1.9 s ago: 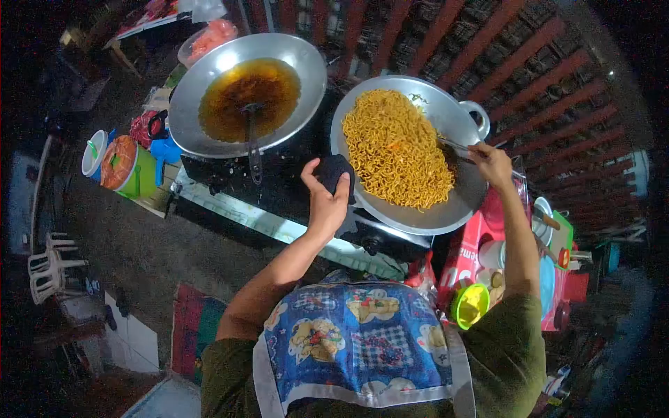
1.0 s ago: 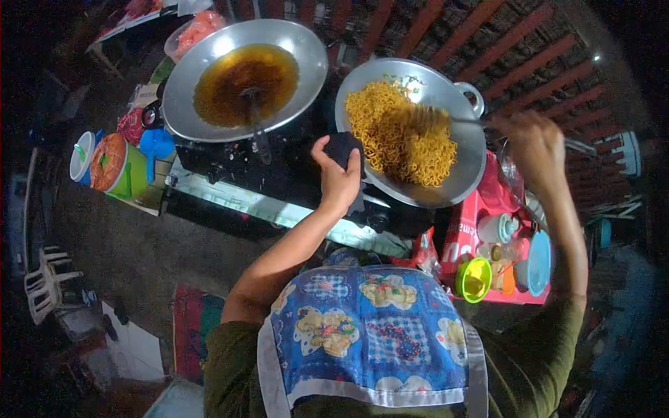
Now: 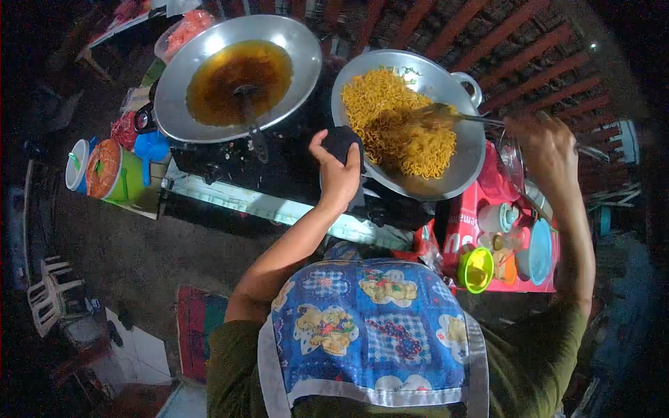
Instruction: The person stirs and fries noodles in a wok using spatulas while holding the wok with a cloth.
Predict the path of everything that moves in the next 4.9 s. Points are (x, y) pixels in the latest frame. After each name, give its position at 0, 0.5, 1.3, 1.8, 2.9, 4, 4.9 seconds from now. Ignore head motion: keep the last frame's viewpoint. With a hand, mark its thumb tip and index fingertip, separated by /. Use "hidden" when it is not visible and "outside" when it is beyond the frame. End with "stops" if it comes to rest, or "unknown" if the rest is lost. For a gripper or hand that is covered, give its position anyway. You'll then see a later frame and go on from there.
long metal spatula: (491, 122) (510, 131) (495, 122) (470, 91) (450, 132) (503, 158) (494, 128)
right hand: (515, 138)/(507, 125) (529, 137)/(528, 132) (521, 137)/(519, 131) (488, 95)/(482, 89) (451, 135)/(453, 130) (486, 164)/(491, 158) (511, 140)/(507, 134)

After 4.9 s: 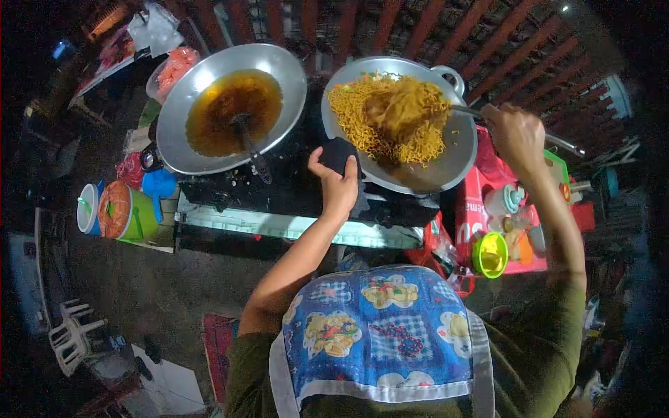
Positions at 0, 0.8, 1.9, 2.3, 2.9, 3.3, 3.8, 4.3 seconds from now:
long metal spatula: (476, 113) (430, 160) (460, 136) (424, 146) (471, 107) (446, 128) (457, 129) (460, 105)
right hand: (494, 121)/(489, 116) (438, 162)/(434, 152) (477, 137)/(475, 134) (433, 157)/(430, 149) (488, 117)/(475, 106) (427, 134)/(420, 131) (454, 137)/(452, 134) (459, 108)/(458, 109)

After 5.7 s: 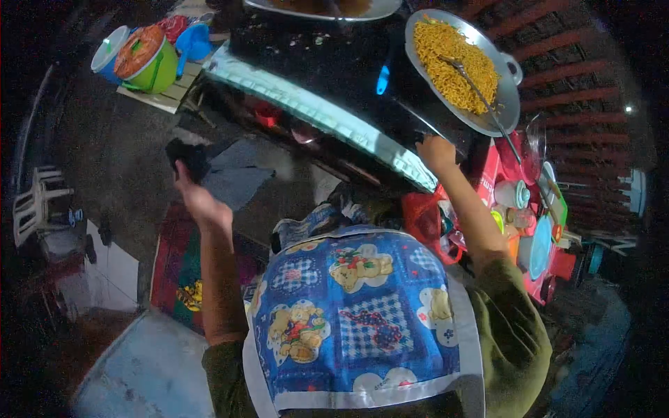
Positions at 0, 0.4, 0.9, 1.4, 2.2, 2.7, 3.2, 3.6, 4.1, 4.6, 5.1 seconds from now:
long metal spatula: (481, 98) (481, 98) (481, 98) (481, 98) (481, 98) (481, 98) (512, 102) (548, 98) (520, 102) (547, 80) (499, 47)
dark cloth: (214, 170) (208, 220) (227, 225) (234, 241) (276, 138) (381, 91) (403, 93) (409, 59) (405, 44) stops
left hand: (179, 165)/(189, 155) (175, 221)/(175, 219) (196, 222)/(198, 218) (210, 239)/(220, 234) (260, 148)/(283, 142) (353, 61)/(378, 66) (392, 61)/(413, 87) (420, 48)/(396, 45) (417, 36)/(385, 33) stops
right hand: (418, 144)/(427, 146) (419, 142)/(422, 147) (413, 145)/(426, 143) (411, 145)/(426, 144) (289, 223)/(290, 168) (432, 127)/(418, 116) (510, 105)/(506, 96) (555, 112)/(554, 114) (506, 88)/(504, 84) (554, 93)/(550, 89) (494, 49)/(488, 41)

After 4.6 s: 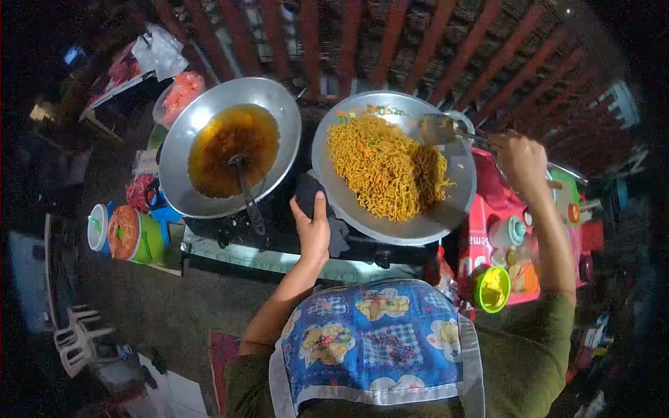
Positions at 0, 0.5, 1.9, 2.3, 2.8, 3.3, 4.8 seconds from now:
long metal spatula: (487, 141) (423, 109) (434, 126) (476, 112) (455, 128) (481, 137) (459, 147)
right hand: (503, 146)/(496, 141) (419, 116)/(409, 109) (435, 130)/(431, 123) (499, 106)/(497, 106) (459, 130)/(458, 124) (493, 132)/(496, 134) (458, 150)/(459, 146)

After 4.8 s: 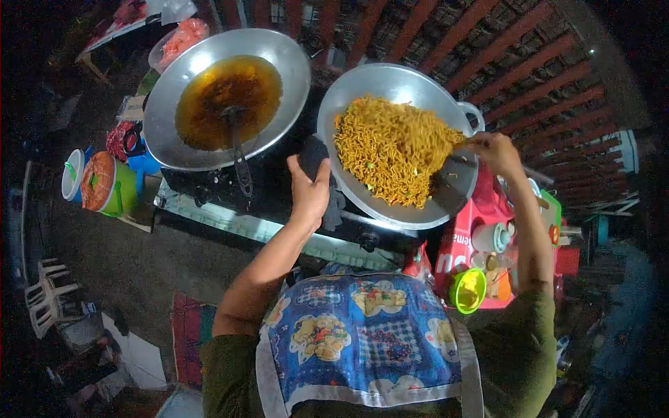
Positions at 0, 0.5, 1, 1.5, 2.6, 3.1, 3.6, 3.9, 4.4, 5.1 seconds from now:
long metal spatula: (473, 144) (500, 122) (464, 131) (494, 146) (501, 139) (451, 142) (494, 161) (434, 169) (480, 149) (429, 181)
left hand: (327, 162)/(295, 152) (325, 160)/(309, 159) (326, 160)/(306, 154) (327, 161)/(308, 159) (328, 162)/(304, 159) (328, 162)/(309, 158) (327, 162)/(304, 157) (329, 167)/(305, 159) stops
right hand: (469, 147)/(470, 143) (506, 125)/(503, 120) (459, 132)/(457, 127) (500, 145)/(502, 141) (505, 140)/(506, 136) (454, 147)/(455, 141) (485, 161)/(489, 156) (426, 167)/(428, 164) (489, 155)/(492, 149) (431, 183)/(433, 180)

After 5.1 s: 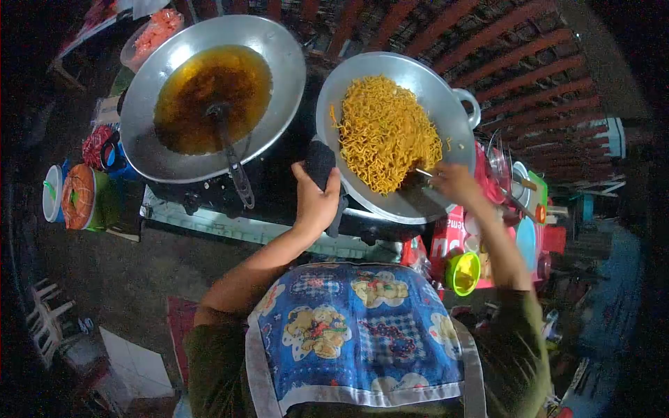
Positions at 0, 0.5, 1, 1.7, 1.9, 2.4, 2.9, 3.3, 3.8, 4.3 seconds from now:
long metal spatula: (431, 176) (471, 165) (486, 141) (437, 158) (466, 161) (402, 140) (453, 213) (465, 163) (428, 176) (419, 176)
dark cloth: (321, 165) (323, 166) (322, 170) (322, 171) (320, 171) (321, 169) (319, 172) (318, 174) (324, 192) (321, 184)
metal wok of noodles: (395, 137) (396, 138) (396, 140) (401, 140) (403, 141) (402, 139) (401, 142) (403, 144) (409, 152) (408, 145)
left hand: (335, 170)/(308, 162) (337, 171)/(310, 162) (336, 173)/(308, 167) (339, 171)/(296, 161) (337, 172)/(304, 163) (334, 170)/(307, 164) (335, 171)/(297, 164) (336, 171)/(285, 160) (340, 173)/(311, 157) (337, 183)/(297, 146)
right hand: (433, 178)/(434, 174) (477, 174)/(478, 167) (502, 154)/(495, 142) (450, 171)/(448, 164) (487, 175)/(482, 170) (418, 157)/(412, 147) (480, 218)/(478, 212) (491, 188)/(489, 183) (455, 204)/(457, 203) (391, 251)/(389, 245)

